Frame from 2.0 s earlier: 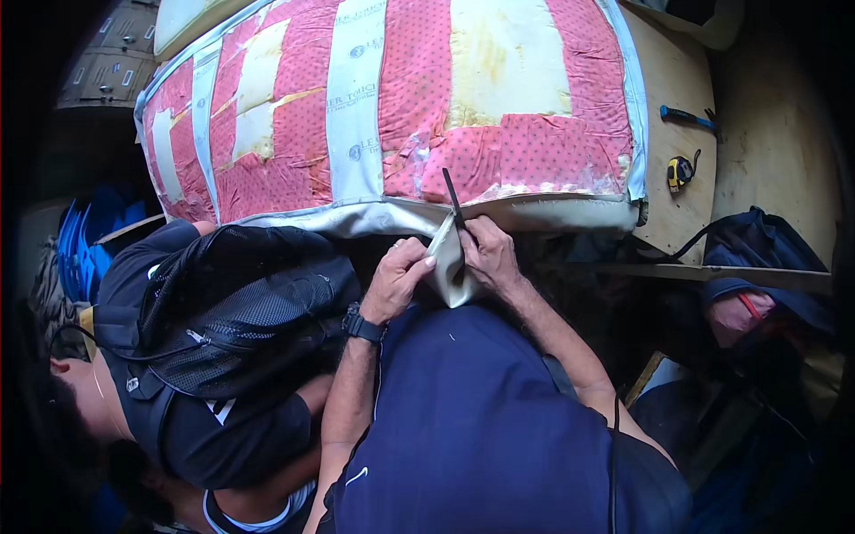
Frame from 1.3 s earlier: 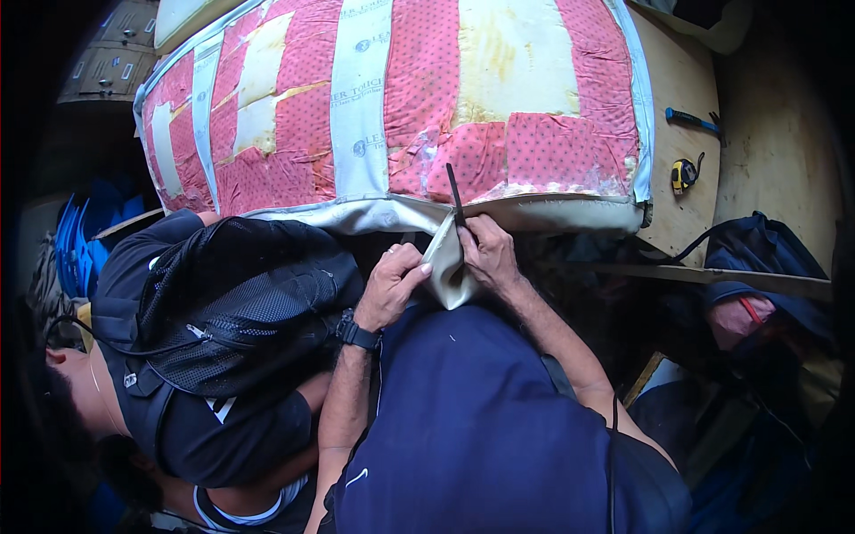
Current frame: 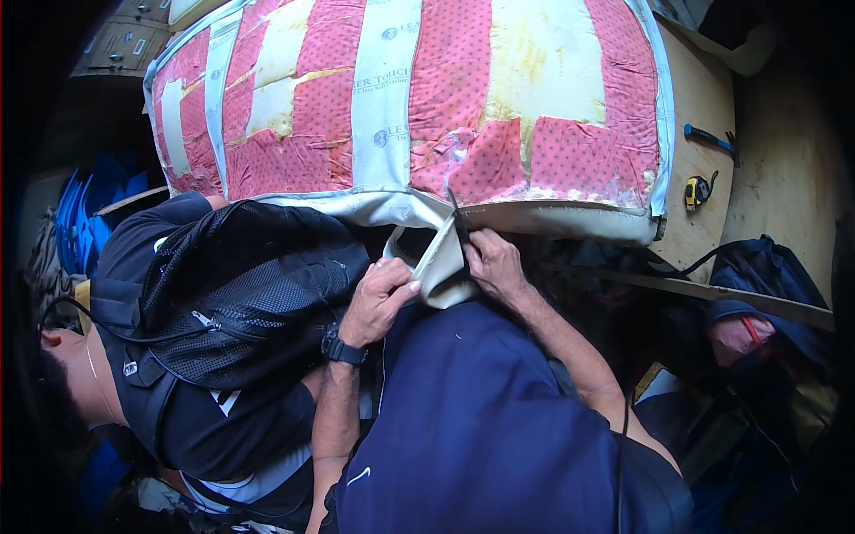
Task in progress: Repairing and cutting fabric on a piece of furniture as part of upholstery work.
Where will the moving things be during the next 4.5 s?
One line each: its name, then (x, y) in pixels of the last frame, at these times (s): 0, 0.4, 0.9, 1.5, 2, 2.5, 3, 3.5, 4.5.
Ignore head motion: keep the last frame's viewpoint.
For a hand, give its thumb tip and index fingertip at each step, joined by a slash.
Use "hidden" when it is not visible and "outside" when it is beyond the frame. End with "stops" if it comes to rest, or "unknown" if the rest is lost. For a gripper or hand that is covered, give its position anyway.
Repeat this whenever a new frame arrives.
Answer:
thin dark knife: (458, 218) (454, 197) (449, 198) (455, 210) (456, 201) (446, 201) (428, 193) (456, 197) (510, 143)
cream leather upholstery flap: (437, 264) (434, 265) (425, 270) (427, 276) (432, 279) (425, 282) (422, 284) (414, 278) (433, 236)
left hand: (418, 287)/(407, 290) (413, 288)/(403, 293) (401, 303)/(392, 307) (400, 311)/(392, 314) (411, 317)/(404, 320) (407, 330)/(400, 334) (407, 331)/(402, 334) (392, 332)/(393, 337) (401, 207)/(394, 206)
right hand: (470, 244)/(473, 241) (461, 231)/(466, 230) (456, 234)/(461, 231) (464, 243)/(469, 244) (463, 235)/(470, 238) (455, 234)/(462, 235) (441, 228)/(451, 231) (466, 233)/(470, 234) (511, 176)/(506, 183)

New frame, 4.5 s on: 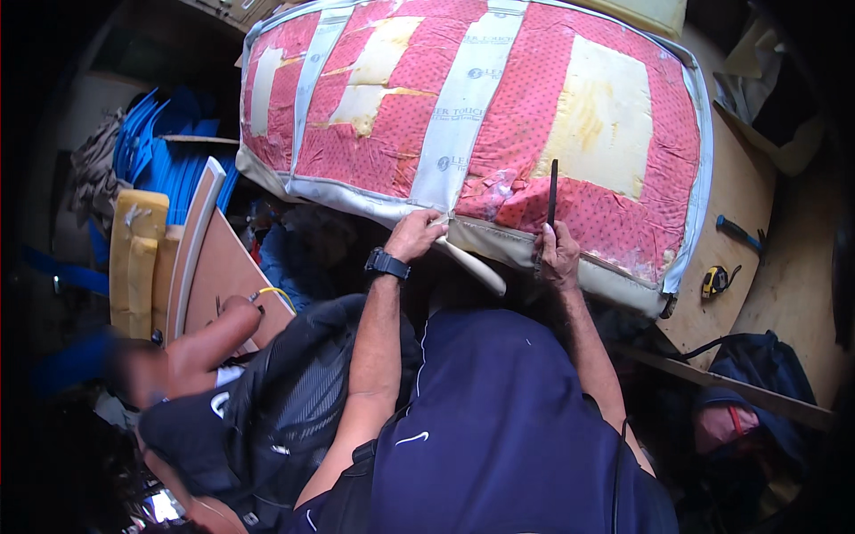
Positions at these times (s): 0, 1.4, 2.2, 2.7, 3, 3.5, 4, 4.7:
thin dark knife: (553, 196) (527, 223) (457, 246) (457, 247) (457, 252) (457, 247) (462, 250) (467, 257)
cream leather upholstery flap: (465, 260) (467, 258) (447, 248) (444, 245) (444, 245) (446, 244) (449, 251) (439, 252)
left hand: (445, 226)/(439, 225) (462, 231)/(465, 231) (453, 227)/(451, 234) (453, 223)/(450, 230) (454, 222)/(451, 231) (454, 225)/(449, 232) (453, 236)/(451, 238) (441, 227)/(445, 229)
right hand: (547, 225)/(542, 230) (514, 251)/(517, 248) (453, 270)/(457, 265) (450, 276)/(453, 273) (450, 281)/(452, 280) (450, 273)/(453, 273) (453, 279)/(455, 279) (455, 282)/(458, 284)

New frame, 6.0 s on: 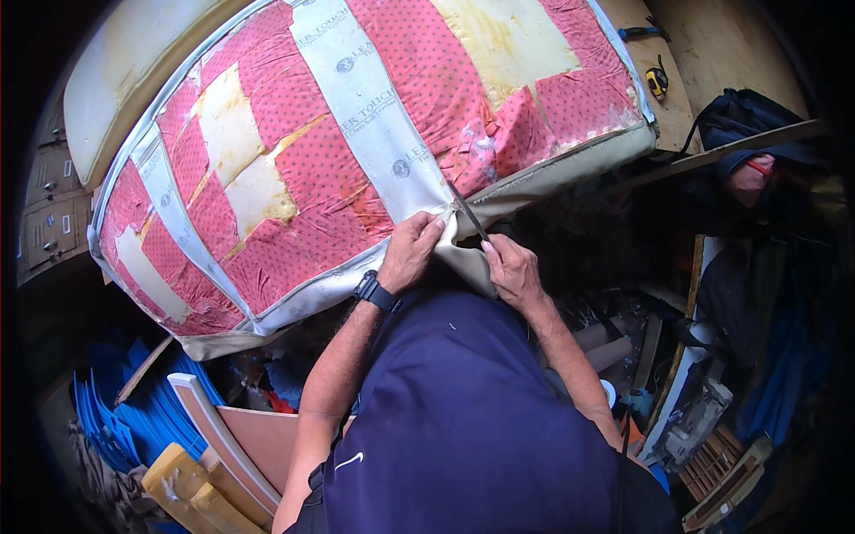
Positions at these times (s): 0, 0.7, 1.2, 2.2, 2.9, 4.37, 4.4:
cream leather upholstery flap: (461, 259) (458, 252) (463, 251) (478, 239) stops
left hand: (441, 223)/(441, 230) (445, 228)/(441, 229) (449, 229)/(444, 232) (465, 233)/(456, 236) (464, 217)/(463, 223) stops
right hand: (487, 246)/(492, 248) (479, 241)/(486, 245) (484, 243)/(493, 247) (512, 237)/(514, 229) (503, 242)/(478, 216) (495, 235)/(471, 211) (494, 236)/(470, 211)

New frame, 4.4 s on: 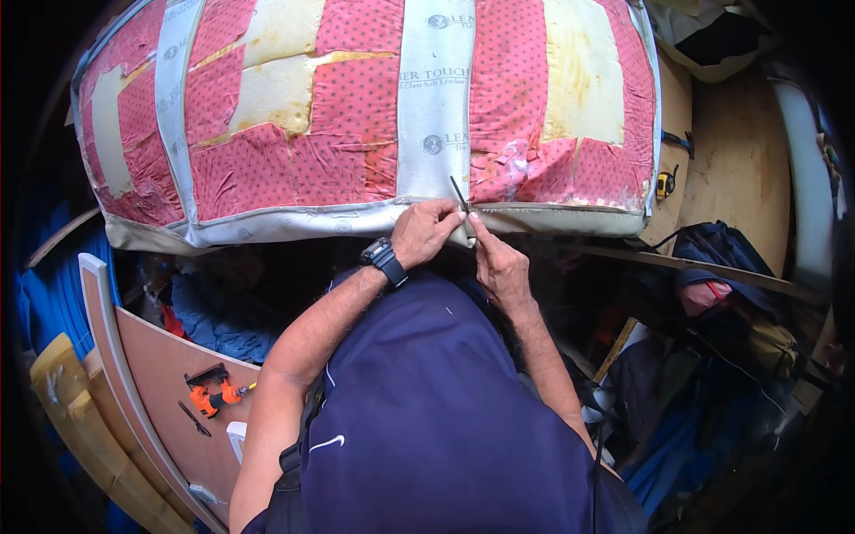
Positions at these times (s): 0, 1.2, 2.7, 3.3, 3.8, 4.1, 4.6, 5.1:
cream leather upholstery flap: (462, 238) (460, 239) (445, 250) (442, 248) (441, 247) (442, 246) (447, 250) (444, 240)
left hand: (462, 215)/(452, 221) (454, 216)/(443, 225) (451, 217)/(448, 220) (449, 217)/(448, 217) (452, 222)/(447, 225) (451, 222)/(445, 224) (450, 221)/(442, 222) (437, 228)/(430, 234)
right hand: (481, 245)/(474, 214) (479, 244)/(473, 213) (473, 229)/(474, 223) (472, 239)/(476, 235) (465, 232)/(470, 228) stops

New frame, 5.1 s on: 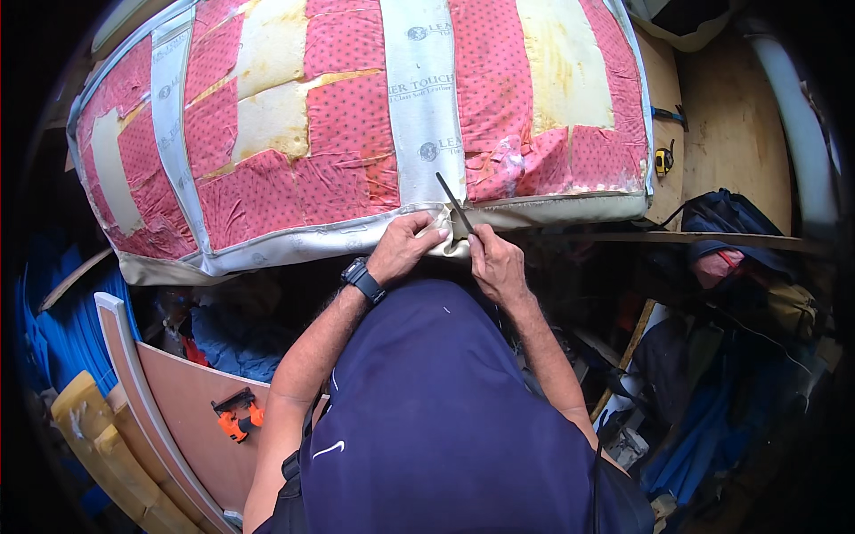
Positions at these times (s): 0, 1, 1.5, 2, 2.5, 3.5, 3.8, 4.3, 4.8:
thin dark knife: (457, 206) (483, 207) (472, 204) (453, 218) (445, 200) (432, 203) (424, 193) (418, 194) (419, 198)
cream leather upholstery flap: (452, 243) (436, 258) (429, 255) (429, 260) (429, 255) (423, 264) (422, 261) (416, 266) (411, 271)
left hand: (444, 233)/(438, 239) (414, 220)/(417, 227) (403, 226)/(403, 234) (425, 225)/(420, 225) (429, 228)/(416, 235) (415, 244)/(399, 254) (415, 243)/(400, 253) (407, 251)/(388, 263) (395, 262)/(382, 271)
right hand: (472, 237)/(476, 235) (477, 237)/(472, 239) (468, 236)/(465, 236) (454, 252)/(455, 250) (455, 233)/(458, 228) (447, 233)/(451, 232) (438, 222)/(443, 222) (433, 224)/(437, 223) (433, 227)/(439, 227)

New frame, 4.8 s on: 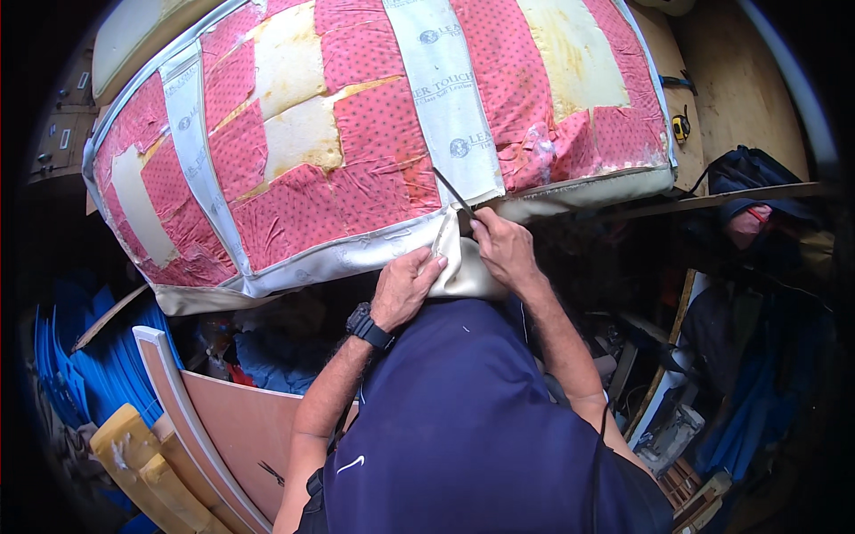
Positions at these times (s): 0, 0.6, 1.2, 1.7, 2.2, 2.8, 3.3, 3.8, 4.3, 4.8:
thin dark knife: (457, 196) (450, 200) (447, 196) (471, 201) (460, 211) stops
cream leather upholstery flap: (460, 268) (453, 273) (450, 273) (434, 262) (452, 262) (456, 256) stops
left hand: (443, 260)/(430, 272) (435, 272)/(418, 283) (433, 274)/(410, 285) (399, 254)/(386, 259) (448, 218)/(439, 220) (446, 221)/(440, 222) (446, 221)/(441, 224) (444, 226)/(441, 221) (444, 226)/(441, 224) (442, 229)/(439, 229)
right hand: (474, 223)/(480, 222) (467, 225)/(473, 225) (462, 225)/(469, 227) (479, 233)/(482, 237) (477, 238)/(473, 216) stops

